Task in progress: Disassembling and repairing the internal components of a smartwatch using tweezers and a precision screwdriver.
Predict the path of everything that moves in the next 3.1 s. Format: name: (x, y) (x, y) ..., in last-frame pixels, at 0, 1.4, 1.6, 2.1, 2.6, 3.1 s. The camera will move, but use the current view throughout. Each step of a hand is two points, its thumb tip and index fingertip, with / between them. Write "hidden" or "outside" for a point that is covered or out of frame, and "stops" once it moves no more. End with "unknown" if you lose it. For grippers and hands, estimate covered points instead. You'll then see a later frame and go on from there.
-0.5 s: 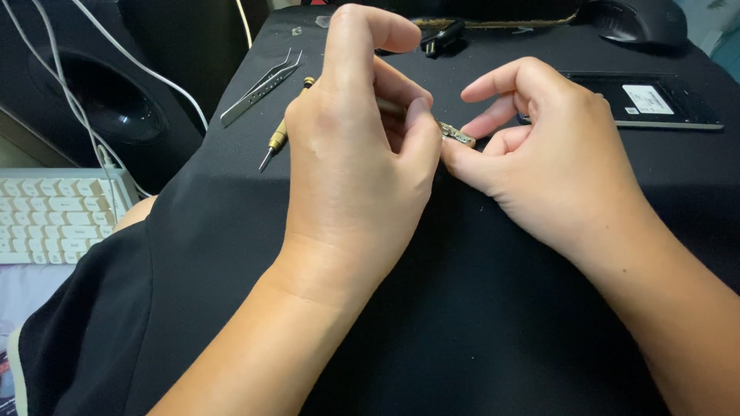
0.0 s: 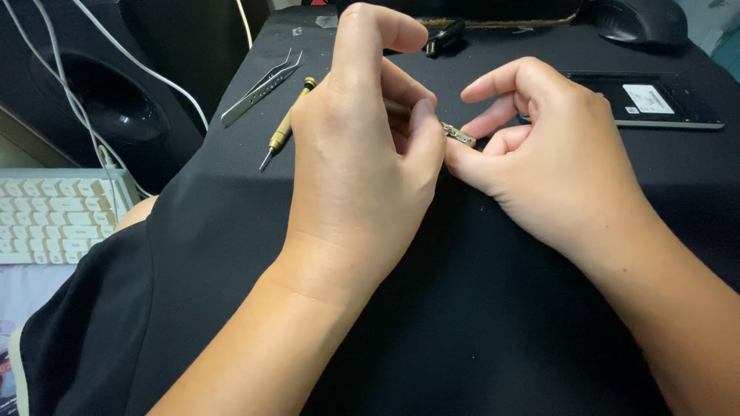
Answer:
left hand: (414, 115)/(417, 49) (425, 114)/(426, 75) (428, 105)/(429, 76) (441, 103)/(422, 74) (440, 101)/(428, 69) (428, 110)/(436, 69)

